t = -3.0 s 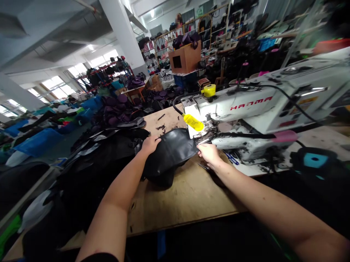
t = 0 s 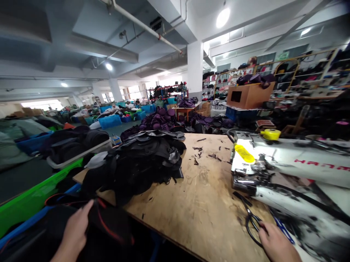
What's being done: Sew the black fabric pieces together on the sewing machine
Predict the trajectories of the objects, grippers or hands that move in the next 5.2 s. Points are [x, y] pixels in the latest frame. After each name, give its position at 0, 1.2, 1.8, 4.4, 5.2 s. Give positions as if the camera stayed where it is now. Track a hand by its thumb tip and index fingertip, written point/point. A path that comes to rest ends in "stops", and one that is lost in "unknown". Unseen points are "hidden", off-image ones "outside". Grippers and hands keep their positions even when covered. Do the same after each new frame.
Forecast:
black fabric piece with orange piping: hidden [213, 224] [214, 234] [215, 193] [224, 210]
black scissors: [250, 218] [262, 222] stops
right hand: [260, 230]/[257, 226] [228, 207]/[229, 202] [230, 217]/[224, 206] unknown

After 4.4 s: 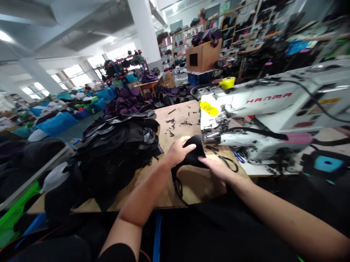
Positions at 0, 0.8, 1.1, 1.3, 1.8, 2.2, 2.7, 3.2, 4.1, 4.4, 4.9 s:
black fabric piece with orange piping: [190, 156] [200, 166] [205, 158] [195, 166] [191, 166] [196, 169] [194, 163] [197, 163] [197, 155] [197, 154] [195, 145]
left hand: [195, 148]/[192, 144] [203, 154]/[199, 150] [201, 144]/[202, 151] [192, 151]/[191, 152] [194, 144]/[193, 145] [198, 143]/[197, 146] [198, 140]/[197, 142] [202, 139]/[203, 140] [200, 129]/[201, 129] [199, 135]/[198, 130] [205, 158]/[203, 158]

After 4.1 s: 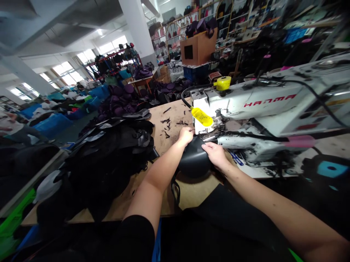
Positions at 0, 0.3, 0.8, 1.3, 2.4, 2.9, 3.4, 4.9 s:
black fabric piece with orange piping: [194, 160] [194, 160] [191, 151] [194, 169] [191, 164] [186, 154] [184, 150] [202, 162]
left hand: [196, 132]/[198, 132] [194, 140]/[193, 134] [201, 166]/[200, 165] [202, 148]/[200, 150] [197, 148]/[199, 146] [203, 145]/[200, 147] [202, 146]/[201, 147] [207, 158]/[204, 153]
right hand: [202, 145]/[201, 147] [206, 160]/[208, 165] [213, 166]/[213, 170] [206, 148]/[206, 152] [207, 151]/[208, 154] [204, 148]/[204, 150] [204, 145]/[205, 150] [203, 150]/[206, 152]

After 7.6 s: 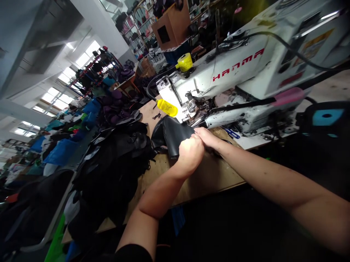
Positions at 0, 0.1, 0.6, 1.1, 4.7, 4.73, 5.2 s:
black fabric piece with orange piping: [172, 136] [172, 135] [171, 134] [169, 135] [183, 153] stops
left hand: [196, 141]/[195, 140] [195, 139]/[194, 139] [196, 139]/[193, 136] [192, 135]/[191, 133] [115, 257]/[118, 249] [111, 256]/[114, 248] [98, 222]/[101, 222]

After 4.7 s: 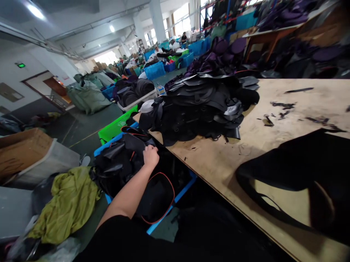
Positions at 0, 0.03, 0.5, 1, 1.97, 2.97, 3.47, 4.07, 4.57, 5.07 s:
flat black fabric panel: hidden hidden [177, 132] [228, 152] outside outside outside outside outside outside
left hand: [156, 152]/[158, 150] [155, 149]/[157, 148] [170, 128]/[169, 130] [210, 118]/[203, 121] [287, 201]/[268, 198] unknown

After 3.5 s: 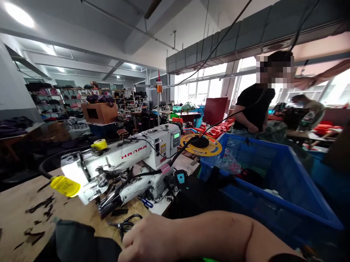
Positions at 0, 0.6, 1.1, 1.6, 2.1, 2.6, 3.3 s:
black fabric piece with orange piping: [79, 244] [79, 244] [79, 244] [79, 244] outside outside outside

